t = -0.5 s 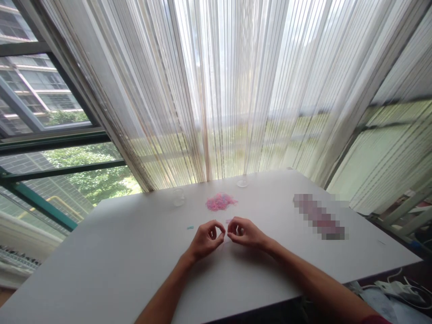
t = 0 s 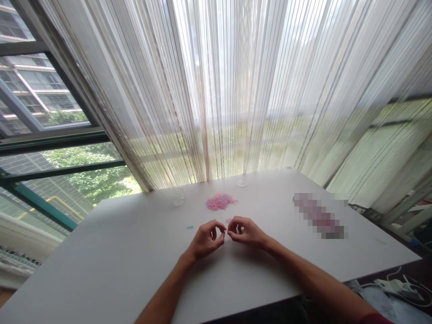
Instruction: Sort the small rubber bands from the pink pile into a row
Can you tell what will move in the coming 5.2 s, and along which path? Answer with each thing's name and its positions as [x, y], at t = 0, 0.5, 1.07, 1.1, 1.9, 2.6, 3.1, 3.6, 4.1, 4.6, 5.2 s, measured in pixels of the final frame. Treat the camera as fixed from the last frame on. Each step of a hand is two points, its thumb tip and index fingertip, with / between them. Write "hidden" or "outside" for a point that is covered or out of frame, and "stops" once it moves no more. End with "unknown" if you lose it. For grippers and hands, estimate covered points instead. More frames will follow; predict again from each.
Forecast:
right hand: [230, 234]/[230, 235] [231, 232]/[231, 233] [227, 230]/[228, 230] [227, 230]/[228, 229] [225, 228]/[228, 229] [227, 227]/[227, 228] [228, 225]/[229, 227] [227, 229]/[225, 228] [229, 229]/[229, 230] [231, 226]/[230, 228] [231, 226]/[231, 227]

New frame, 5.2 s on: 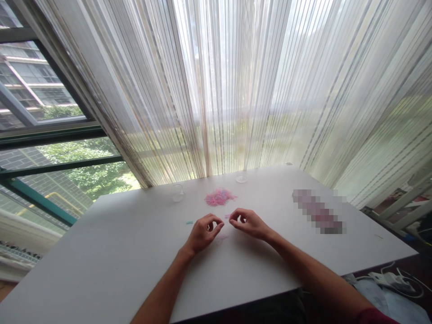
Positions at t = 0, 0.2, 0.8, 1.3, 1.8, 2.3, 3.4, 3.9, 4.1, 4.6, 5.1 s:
small yellow rubber band: [228, 221] [227, 220] [228, 220] [244, 209] [243, 212] stops
left hand: [223, 224]/[223, 226] [222, 223]/[222, 224] [223, 224]/[223, 225] [218, 234]/[219, 236] stops
right hand: [231, 221]/[230, 223] [230, 221]/[230, 222] [231, 220]/[230, 221] [246, 207]/[245, 208] [246, 212]/[245, 213] [248, 211]/[245, 213] [244, 217]/[247, 217] [244, 216]/[245, 216] [246, 215]/[245, 216] [244, 215]/[242, 215] [247, 208]/[245, 208]

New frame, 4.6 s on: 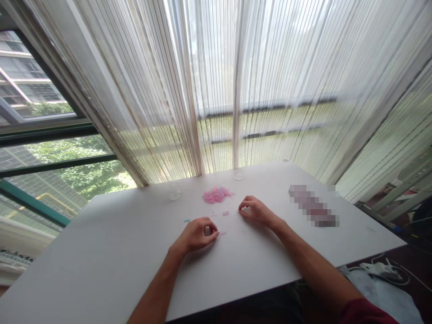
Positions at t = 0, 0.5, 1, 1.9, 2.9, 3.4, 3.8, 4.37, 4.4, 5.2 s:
small pink rubber band: hidden hidden hidden hidden hidden [218, 238] [219, 239] [221, 235] [221, 234] [223, 227]
left hand: [217, 234]/[216, 235] [217, 233]/[216, 235] [218, 232]/[217, 236] [218, 234]/[217, 236] [217, 240]/[217, 242] [215, 241]/[214, 243] [216, 241]/[214, 242] [217, 237]/[218, 233] [217, 236]/[218, 234] [220, 229]/[221, 221]
right hand: [241, 212]/[239, 212] [244, 205]/[242, 205] [243, 206]/[239, 208] [243, 209]/[237, 210] [227, 238]/[225, 239] [224, 243]/[222, 238] [223, 240]/[222, 240] [227, 233]/[227, 233] [227, 232]/[227, 232] [227, 228]/[226, 227]

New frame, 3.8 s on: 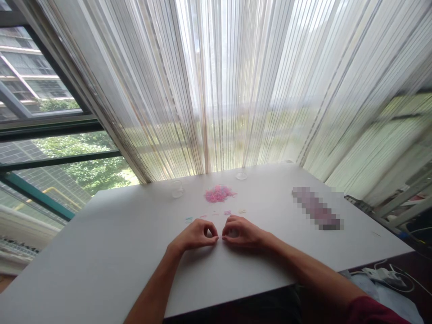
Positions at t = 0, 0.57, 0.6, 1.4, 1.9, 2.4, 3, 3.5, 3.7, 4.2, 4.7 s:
small pink rubber band: [220, 238] [222, 234] [222, 233] [224, 227] [222, 225] [215, 221] [211, 217] [198, 216] [199, 216] [185, 219] [215, 214]
left hand: [217, 240]/[215, 241] [218, 235]/[219, 232] [219, 235]/[219, 233] [222, 228]/[222, 220] [220, 226]/[219, 227] [213, 222]/[213, 223] [209, 217]/[210, 217] [195, 215]/[196, 215] [197, 217]/[197, 216] [183, 221]/[182, 220] [212, 215]/[213, 214]
right hand: [225, 239]/[224, 239] [228, 232]/[228, 233] [229, 231]/[229, 231] [228, 227]/[228, 227] [228, 224]/[228, 226] [228, 224]/[227, 224] stops

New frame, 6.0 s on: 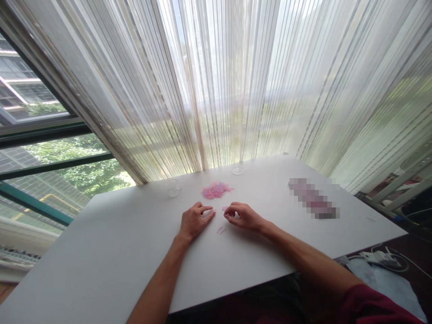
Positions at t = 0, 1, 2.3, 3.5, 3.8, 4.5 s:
small pink rubber band: [219, 229] [219, 229] [221, 230] [220, 220] stops
left hand: [213, 212]/[213, 209] [188, 220]/[187, 215] [219, 233]/[220, 233] [216, 223]/[218, 223] stops
right hand: [227, 217]/[225, 218] [228, 216]/[226, 218] [228, 232]/[226, 231] [224, 224]/[222, 223] [224, 222]/[224, 223] [225, 220]/[224, 221]

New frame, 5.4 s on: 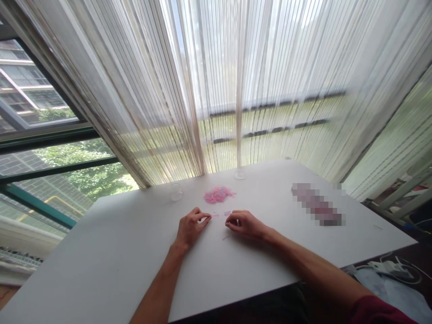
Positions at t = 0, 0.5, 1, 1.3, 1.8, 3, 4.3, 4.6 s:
small pink rubber band: [211, 217] [199, 217] [200, 218] [188, 219] [214, 214] [214, 216] hidden hidden
small pink rubber band: [225, 238] [225, 238] [225, 238] [225, 238] [225, 238] [225, 238] [225, 225] [223, 224]
left hand: [209, 218]/[211, 217] [196, 217]/[197, 217] [197, 218]/[198, 219] [187, 219]/[187, 219] [211, 215]/[212, 214] [212, 218]/[212, 216] [221, 227]/[223, 224] [220, 226]/[222, 226]

